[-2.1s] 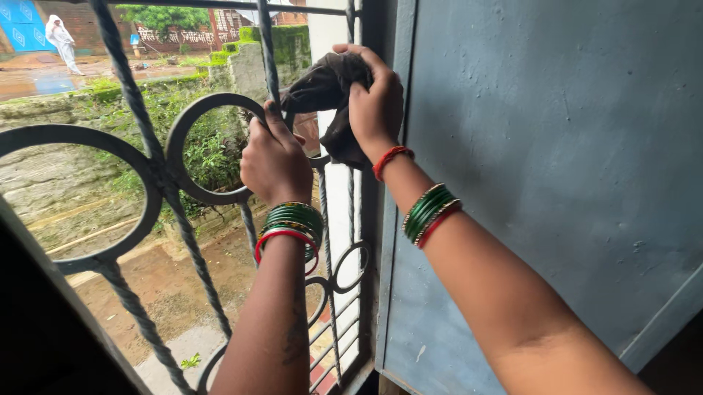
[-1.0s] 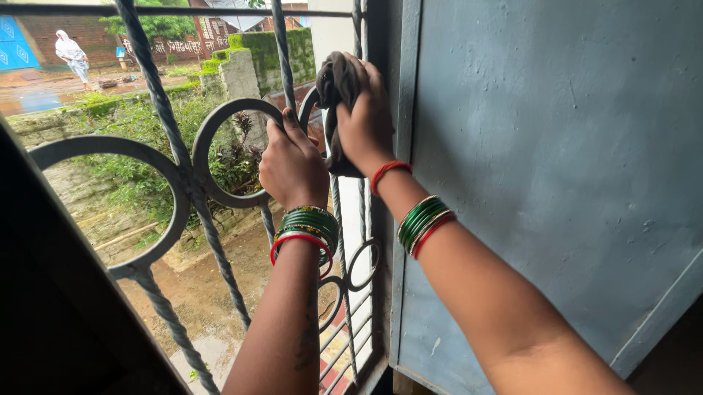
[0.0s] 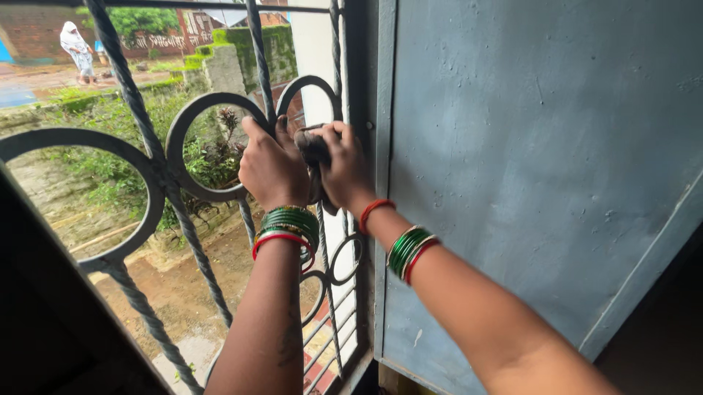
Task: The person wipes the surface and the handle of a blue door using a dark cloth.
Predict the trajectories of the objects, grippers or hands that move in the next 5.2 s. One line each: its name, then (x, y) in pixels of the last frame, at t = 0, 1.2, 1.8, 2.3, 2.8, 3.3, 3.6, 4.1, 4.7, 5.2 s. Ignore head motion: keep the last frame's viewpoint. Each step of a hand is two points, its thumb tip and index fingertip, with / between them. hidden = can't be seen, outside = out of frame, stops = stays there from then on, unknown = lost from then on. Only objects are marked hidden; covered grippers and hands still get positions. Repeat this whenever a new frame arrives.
dark cloth: (314, 151) (320, 97) (314, 79) (315, 99) (320, 110) (357, 117) (365, 108) (350, 131) (341, 153) (338, 172)
left hand: (278, 118)/(256, 127) (325, 134)/(313, 90) (323, 161)/(314, 136) (327, 182)/(319, 147) (342, 205)/(332, 182) (320, 178)/(300, 160) (309, 167)/(312, 163) (307, 164)/(313, 170) (309, 172)/(321, 183) (311, 173)/(320, 174)
right hand: (325, 155)/(316, 132) (343, 114)/(341, 81) (328, 92)/(337, 53) (326, 130)/(337, 97) (323, 141)/(336, 124) (368, 118)/(362, 123) (373, 105)/(384, 105) (338, 168)/(346, 162) (343, 160)/(349, 162) (337, 195)/(356, 174)

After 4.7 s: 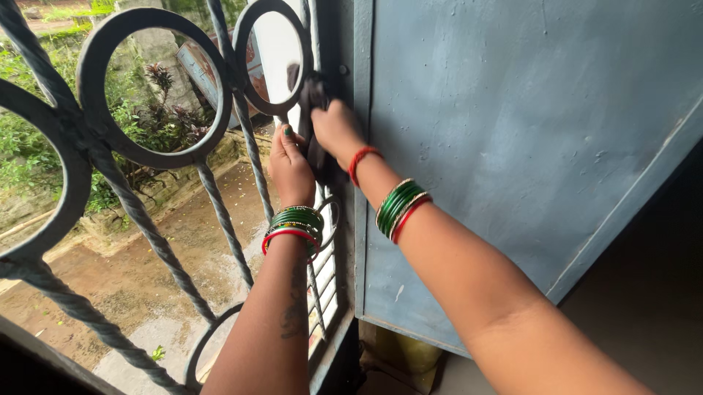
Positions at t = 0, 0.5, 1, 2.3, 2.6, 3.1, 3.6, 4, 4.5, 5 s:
dark cloth: (315, 108) (314, 130) (319, 99) (316, 152) (317, 133) (320, 164) (311, 122) (310, 122) (310, 126) (312, 117)
left hand: (283, 130)/(298, 143) (286, 131)/(296, 133) (286, 132)/(290, 131) (284, 133)/(295, 137) (286, 132)/(297, 135) (286, 135)/(297, 138) (285, 139)/(288, 137) (357, 185)/(358, 150) (408, 223)/(405, 176) (401, 212)/(398, 166)
right hand: (319, 115)/(325, 118) (316, 156)/(334, 132) (317, 102)/(327, 94) (315, 170)/(323, 169) (315, 130)/(323, 123) (319, 175)/(326, 172) (308, 123)/(319, 114) (310, 128)/(321, 125) (311, 127)/(324, 120) (313, 127)/(326, 127)

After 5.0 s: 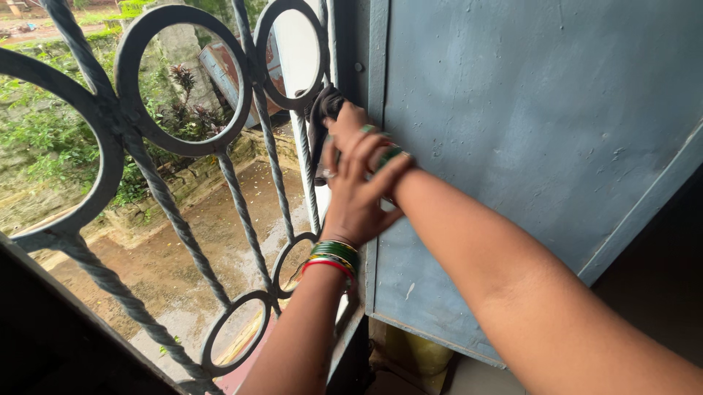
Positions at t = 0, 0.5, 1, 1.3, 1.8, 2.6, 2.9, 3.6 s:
dark cloth: (325, 112) (325, 116) (330, 143) (334, 178) (326, 131) (325, 119) (336, 173) (340, 175)
left hand: (411, 203)/(409, 157) (360, 185)/(323, 142) (304, 134)/(311, 139) (302, 135)/(310, 136) (302, 133)/(310, 133) (303, 132)/(310, 135) (301, 133)/(310, 134) (308, 134)/(317, 144)
right hand: (326, 121)/(338, 122) (325, 125)/(336, 118) (333, 158)/(338, 151) (333, 180)/(335, 172) (329, 146)/(339, 125) (327, 133)/(335, 126) (333, 179)/(337, 172) (338, 184)/(347, 166)

